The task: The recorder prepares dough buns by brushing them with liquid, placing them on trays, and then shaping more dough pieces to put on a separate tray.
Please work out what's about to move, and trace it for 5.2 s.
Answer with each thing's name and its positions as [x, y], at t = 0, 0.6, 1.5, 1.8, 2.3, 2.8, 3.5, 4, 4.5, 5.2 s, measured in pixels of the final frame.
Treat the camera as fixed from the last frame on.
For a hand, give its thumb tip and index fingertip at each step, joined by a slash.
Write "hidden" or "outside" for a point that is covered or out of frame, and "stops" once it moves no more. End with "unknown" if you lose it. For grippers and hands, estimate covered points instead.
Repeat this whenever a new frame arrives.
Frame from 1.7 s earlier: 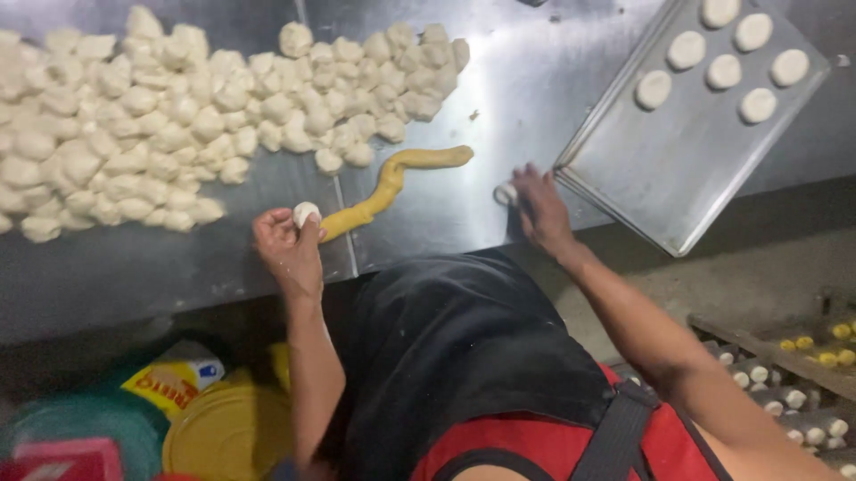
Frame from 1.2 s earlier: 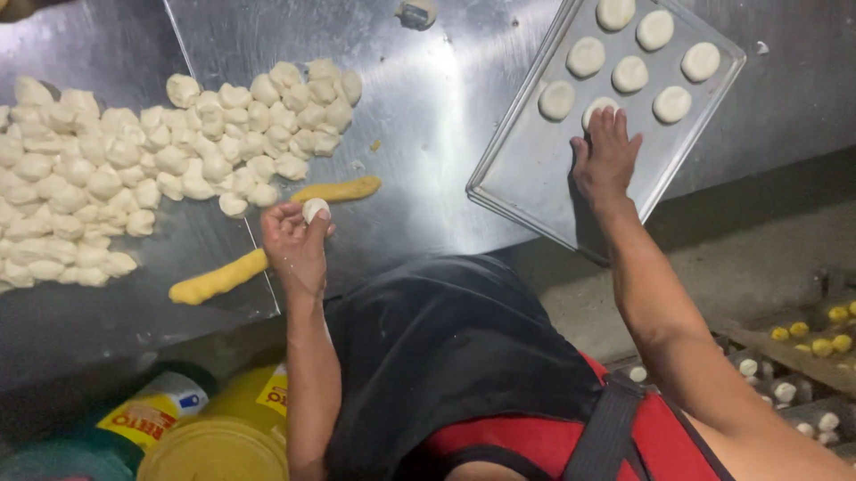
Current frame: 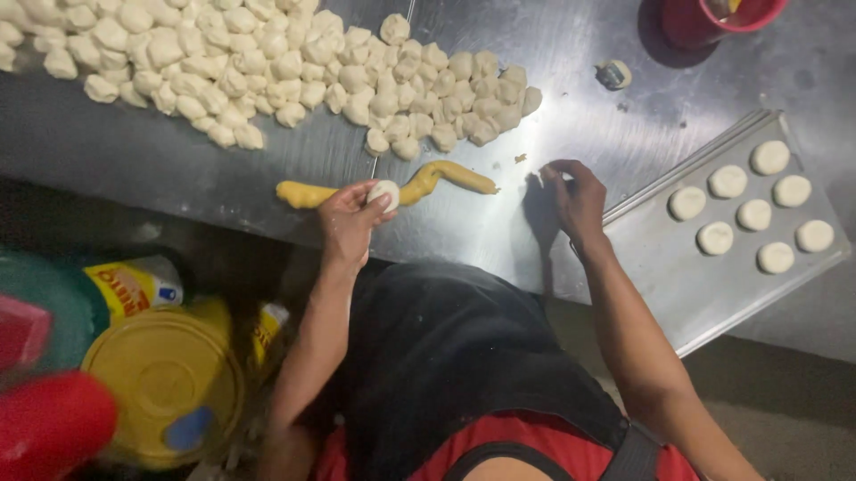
white dough bun: [384, 196] [436, 166] [500, 233] [507, 228] [507, 231] [499, 234] [768, 284] [752, 282] [738, 280] [738, 280]
white dough bun: hidden hidden hidden hidden [346, 149] [299, 172] [518, 193] [482, 206] [394, 246] [365, 185]
long yellow filling rope: [405, 195] [405, 195] [405, 195] [405, 195] [405, 195] [405, 195] [405, 195] [405, 195] [390, 202] [354, 203]
bit of yellow filling: [546, 174] [447, 171] hidden hidden hidden hidden hidden hidden hidden hidden
left hand: [384, 197]/[378, 182] [439, 176]/[437, 151] [490, 223]/[499, 204] [433, 170]/[436, 145] [349, 155]/[343, 148] [314, 174]/[295, 163] [524, 202]/[513, 168] [491, 213]/[483, 190] [403, 252]/[385, 231] [366, 186]/[363, 173]
right hand: [542, 172]/[550, 163] [455, 176]/[456, 159] [517, 236]/[508, 223] [513, 232]/[509, 220] [513, 220]/[520, 216] [498, 183]/[532, 153] [754, 285]/[774, 278] [722, 248]/[734, 241] [488, 204]/[492, 188] [495, 204]/[495, 185]

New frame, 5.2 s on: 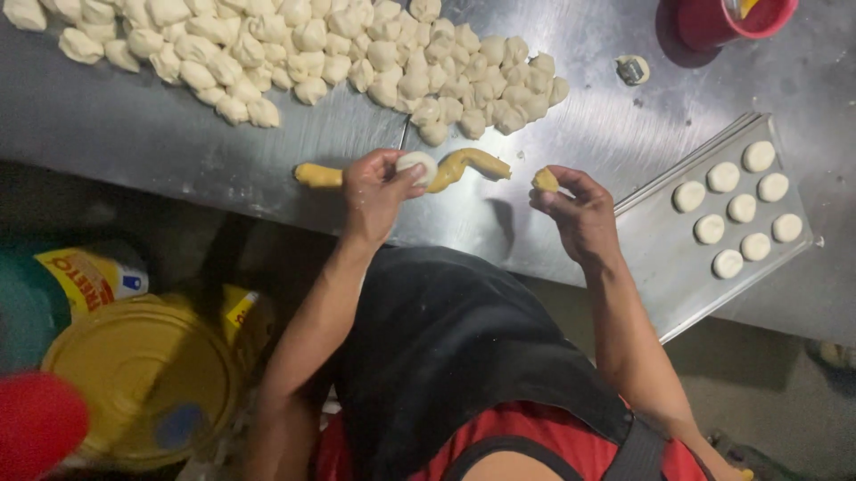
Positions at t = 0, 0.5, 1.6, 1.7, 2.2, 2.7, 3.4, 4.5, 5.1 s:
white dough bun: [416, 168] [476, 165] [495, 178] [503, 176] [470, 186] [448, 162] [499, 187] [541, 226] [588, 222]
white dough bun: hidden hidden hidden hidden hidden hidden hidden [453, 128] [395, 144]
bit of yellow filling: [544, 180] [509, 182] [536, 191] [544, 196] [557, 193] [533, 172] [504, 201] hidden hidden
left hand: [418, 170]/[413, 156] [503, 196]/[498, 171] [529, 197]/[526, 177] [529, 195]/[522, 150] [486, 184]/[482, 169] [461, 182]/[451, 155] [506, 197]/[509, 178] [452, 139]/[454, 129] [401, 154]/[390, 138]
right hand: [548, 192]/[547, 173] [515, 195]/[512, 176] [535, 203]/[544, 183] [544, 203]/[547, 172] [545, 194]/[550, 180] [530, 183]/[531, 162] [515, 201]/[516, 184] [572, 221]/[570, 217] [543, 170]/[582, 139]

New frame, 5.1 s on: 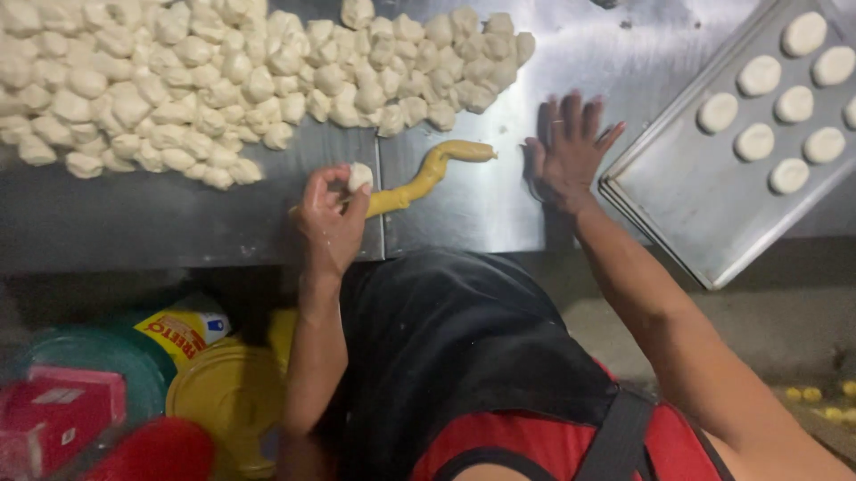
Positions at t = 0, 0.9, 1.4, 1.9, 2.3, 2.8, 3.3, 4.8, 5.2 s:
white dough bun: [606, 177] [686, 146] stops
white dough bun: [357, 178] [495, 160] [443, 220] [381, 208] [386, 179] [353, 189] [398, 169] [547, 202] [543, 196]
long yellow filling rope: [408, 194] [408, 194] [408, 194] [404, 197] [385, 199] stops
left hand: [366, 186]/[351, 173] [519, 165]/[511, 143] [461, 221]/[447, 207] [381, 219]/[369, 200] [372, 187]/[371, 175] [331, 201]/[333, 186] [389, 200]/[383, 173] [430, 158]/[427, 146] [397, 146]/[390, 137]
right hand: [532, 141]/[566, 96] [683, 165]/[712, 139] [546, 158]/[552, 148] [491, 168]/[499, 167] [485, 173]/[491, 154] [461, 175]/[446, 166] [412, 198]/[399, 179] [563, 206]/[554, 199] [550, 196]/[550, 192]

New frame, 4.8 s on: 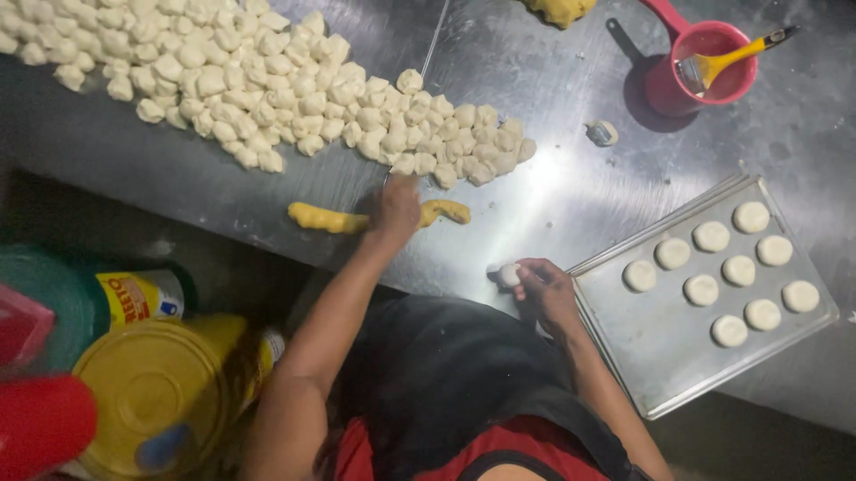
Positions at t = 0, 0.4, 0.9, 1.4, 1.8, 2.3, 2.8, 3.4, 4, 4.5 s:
white dough bun: [510, 274] [507, 268] [491, 275] [596, 296] stops
white dough bun: hidden [400, 167] [325, 213] [398, 225] [499, 254] [422, 261] [338, 243] [284, 210] [402, 223] [405, 251]
long yellow filling rope: [361, 223] [361, 223] [361, 223] [361, 223] [361, 223] [361, 223] [366, 225] [334, 215] stops
short yellow filling rope: hidden hidden hidden hidden hidden hidden hidden [448, 219] [454, 240] [448, 239]
left hand: [422, 196]/[422, 185] [399, 177]/[395, 168] [336, 218]/[325, 207] [403, 232]/[396, 222] [504, 261]/[495, 250] [438, 266]/[423, 245] [350, 247]/[337, 233] [298, 218]/[286, 196] [413, 229]/[411, 214] [410, 250]/[405, 238]
right hand: [517, 271]/[512, 265] [511, 264]/[513, 261] [490, 229]/[524, 203] [584, 300]/[598, 287] [578, 309]/[612, 284] [589, 245]/[600, 234] [390, 226]/[390, 186] [423, 208]/[448, 172] [470, 241]/[472, 220] [479, 243]/[476, 236]

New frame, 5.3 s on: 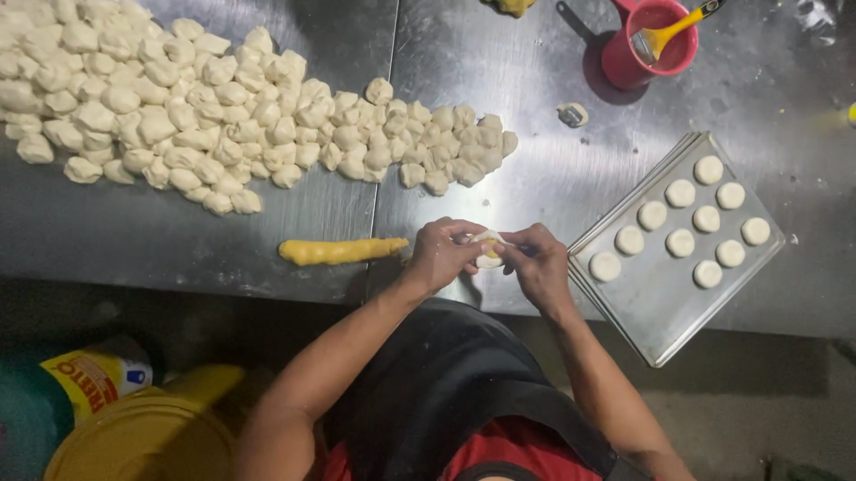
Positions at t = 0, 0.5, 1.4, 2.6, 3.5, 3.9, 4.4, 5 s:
white dough bun: [488, 249] [519, 247] [521, 244] [554, 280] [623, 270] [654, 265] stops
white dough bun: hidden hidden [497, 141] [441, 243] [478, 240] [417, 261] [375, 255] [429, 243]
short yellow filling rope: [430, 249] [424, 253] [424, 253] [424, 253] [424, 253] [415, 252] [425, 250] [417, 260]
left hand: [490, 245]/[488, 232] [528, 239]/[534, 227] [500, 137]/[508, 130] [437, 246]/[435, 228] [478, 251]/[471, 232] [414, 266]/[401, 245] [377, 262]/[367, 244] [431, 238]/[426, 231]
right hand: [498, 249]/[499, 237] [540, 246]/[535, 231] [551, 248]/[547, 237] [577, 283]/[581, 273] [646, 253]/[659, 238] [479, 250]/[473, 231] [480, 246]/[475, 233] [509, 238]/[505, 225]

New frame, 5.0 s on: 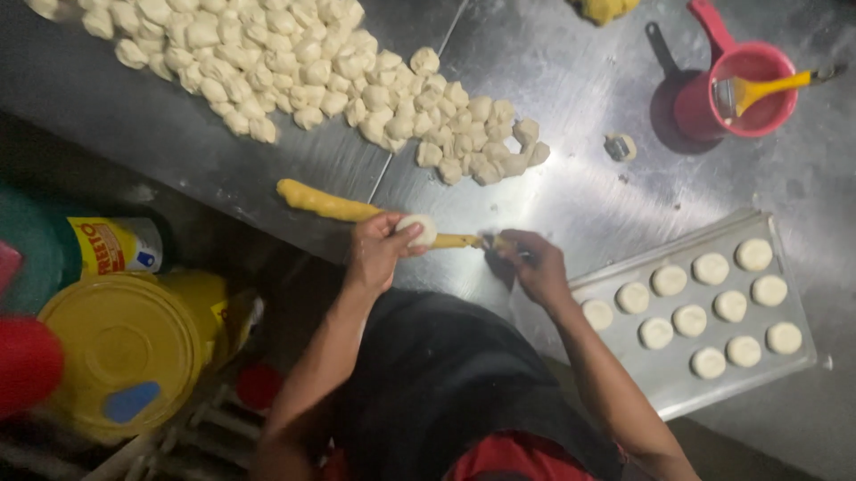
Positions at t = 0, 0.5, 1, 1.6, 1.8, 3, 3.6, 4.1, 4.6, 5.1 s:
white dough bun: [416, 230] [495, 250] [510, 259] [529, 280] [521, 278] [543, 301] [586, 325] [622, 345] stops
white dough bun: [536, 154] [536, 154] [536, 154] [536, 154] [532, 154] [431, 217] [480, 250] [351, 284] [379, 221] [436, 210]
short yellow filling rope: [453, 240] [453, 240] [453, 240] [453, 240] [453, 240] [453, 240] [453, 240] [431, 247] [416, 233] [416, 233]
bit of yellow filling: hidden hidden hidden hidden hidden hidden hidden hidden [536, 248] [463, 236]
left hand: [418, 225]/[417, 218] [488, 249]/[498, 231] [504, 263]/[516, 246] [556, 184]/[557, 179] [553, 163]/[560, 159] [443, 221]/[437, 207] [501, 254]/[492, 228] [361, 286]/[350, 269] [379, 223]/[375, 206] [427, 220]/[431, 197]
right hand: [500, 252]/[500, 237] [497, 250]/[506, 231] [517, 262]/[520, 245] [546, 282]/[545, 268] [538, 275]/[541, 269] [550, 309]/[560, 301] [617, 330]/[633, 321] [461, 253]/[458, 241] [540, 240]/[542, 229] [463, 251]/[474, 229]

